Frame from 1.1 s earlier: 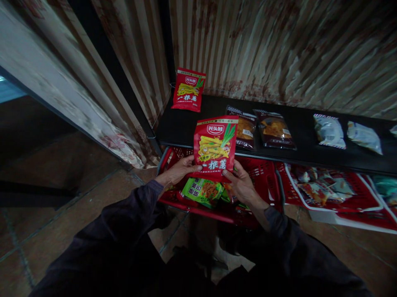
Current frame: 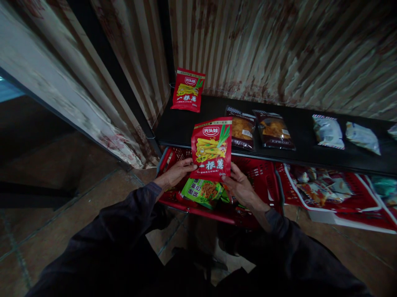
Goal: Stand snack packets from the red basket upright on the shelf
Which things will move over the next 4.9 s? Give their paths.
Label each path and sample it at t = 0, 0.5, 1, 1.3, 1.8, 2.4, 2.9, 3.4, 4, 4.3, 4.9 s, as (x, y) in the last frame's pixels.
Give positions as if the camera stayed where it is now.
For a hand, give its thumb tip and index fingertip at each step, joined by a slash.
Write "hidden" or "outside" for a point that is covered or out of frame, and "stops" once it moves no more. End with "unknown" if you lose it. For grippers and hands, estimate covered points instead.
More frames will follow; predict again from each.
red onion-stick snack packet: (211, 150) (207, 156) (207, 158) (211, 169) (211, 170) (207, 161) (204, 155) (203, 151) (195, 136) (193, 131) (187, 116)
left hand: (199, 167)/(200, 163) (195, 151)/(195, 149) (195, 151)/(197, 148) (201, 159)/(203, 157) (200, 156)/(203, 158) (195, 146)/(196, 146) (192, 143)/(194, 145) (190, 143)/(190, 143) (184, 133)/(185, 136) (180, 132)/(181, 133) (175, 116)/(175, 117)
right hand: (221, 176)/(223, 162) (216, 183)/(216, 171) (222, 171)/(219, 167) (229, 162)/(226, 161) (228, 163)/(225, 163) (219, 170)/(215, 167) (217, 165)/(214, 164) (215, 157)/(212, 157) (207, 141)/(205, 143) (204, 134)/(203, 138) (196, 121)/(200, 121)

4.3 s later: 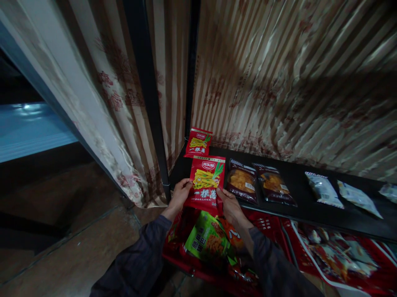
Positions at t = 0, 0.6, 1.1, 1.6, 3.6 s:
red onion-stick snack packet: (206, 182) (201, 167) (200, 159) (198, 156) (199, 145)
left hand: (194, 181)/(195, 182) (190, 166)/(190, 166) (188, 158)/(189, 157) (185, 155)/(185, 153) (196, 147)/(196, 144)
right hand: (216, 188)/(214, 189) (208, 172)/(211, 172) (206, 167)/(207, 162) (205, 163)/(205, 157) (205, 156)/(205, 149)

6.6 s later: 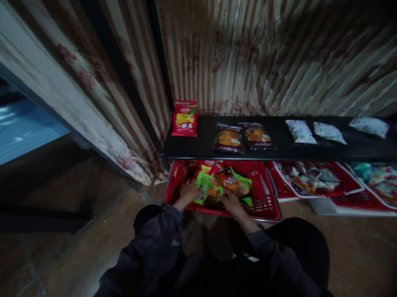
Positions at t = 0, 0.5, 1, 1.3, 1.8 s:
green snack packet: (243, 186) (243, 186) (243, 186) (231, 191) (235, 190)
orange and black snack packet: (229, 181) (233, 179) (244, 179) (243, 178) (243, 175)
left hand: (202, 189)/(200, 182) (202, 184)/(205, 184) (207, 195)/(210, 196) (198, 180)/(201, 180) (201, 174)/(202, 168)
right hand: (220, 193)/(219, 188) (220, 180)/(217, 174) (218, 170)/(219, 168) (214, 170)/(213, 172) (219, 168)/(219, 172)

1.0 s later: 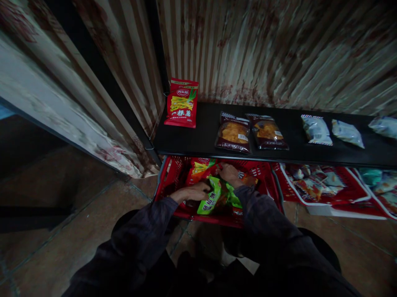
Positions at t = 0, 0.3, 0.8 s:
red onion-stick snack packet: (201, 169) (201, 169) (209, 167)
left hand: (204, 199)/(208, 200) (195, 181)/(198, 181) (199, 174)/(201, 167)
right hand: (217, 169)/(218, 166) (214, 170)/(213, 172) (222, 171)/(220, 175)

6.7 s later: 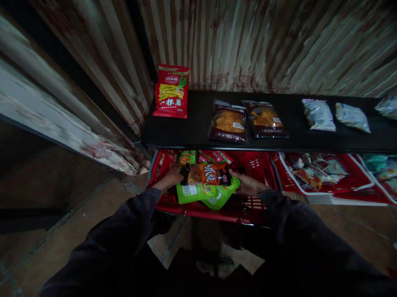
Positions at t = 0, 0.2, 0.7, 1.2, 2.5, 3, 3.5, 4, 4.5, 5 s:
red onion-stick snack packet: (211, 158) (211, 158) (211, 158) (211, 158) (211, 158) (211, 158) (211, 158) (211, 158) (223, 164) (220, 169)
green snack packet: (194, 190) (188, 182) (185, 181) (185, 175) stops
green snack packet: (221, 193) (217, 190) (212, 188) (210, 183) (216, 185) (216, 185) (216, 186) (225, 196) (213, 188) (211, 187)
orange and black snack packet: (207, 173) (202, 168) (198, 168) (195, 165) (186, 162) stops
left hand: (185, 177)/(187, 170) (176, 166)/(178, 163) (176, 163)/(177, 155) (200, 181)/(202, 164) (206, 180)/(211, 173) (213, 182)/(215, 170) unknown
right hand: (228, 170)/(227, 180) (226, 173)/(226, 176) (224, 175)/(223, 174) (222, 167)/(220, 166) (219, 164)/(218, 161) (213, 166)/(214, 165) (215, 168)/(216, 172) (229, 177)/(229, 183) (227, 174)/(226, 177) unknown

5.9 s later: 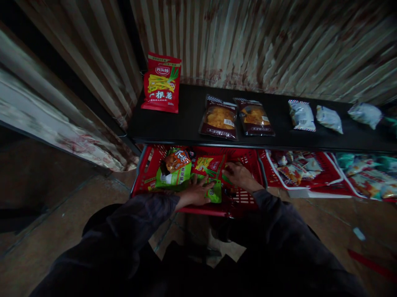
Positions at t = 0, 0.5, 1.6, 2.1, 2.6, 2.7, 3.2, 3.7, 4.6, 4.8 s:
red onion-stick snack packet: (210, 166) (208, 166) (209, 179) (200, 174) (196, 172) (197, 173) (199, 172) (199, 176) (203, 178) (204, 183)
green snack packet: (210, 190) (209, 190) (208, 199) (208, 199) (208, 199) (208, 199) (208, 199) (208, 199) hidden hidden
left hand: (211, 203)/(216, 184) (207, 198)/(212, 186) (200, 180)/(205, 170) (193, 176)/(192, 174) unknown
right hand: (222, 172)/(222, 167) (213, 175)/(206, 168) (221, 172)/(222, 172) (218, 171)/(217, 159) (204, 183)/(206, 178) (204, 183)/(206, 179) (208, 179)/(212, 177) (210, 184)/(212, 180) (212, 178)/(212, 178) (213, 180)/(214, 181)

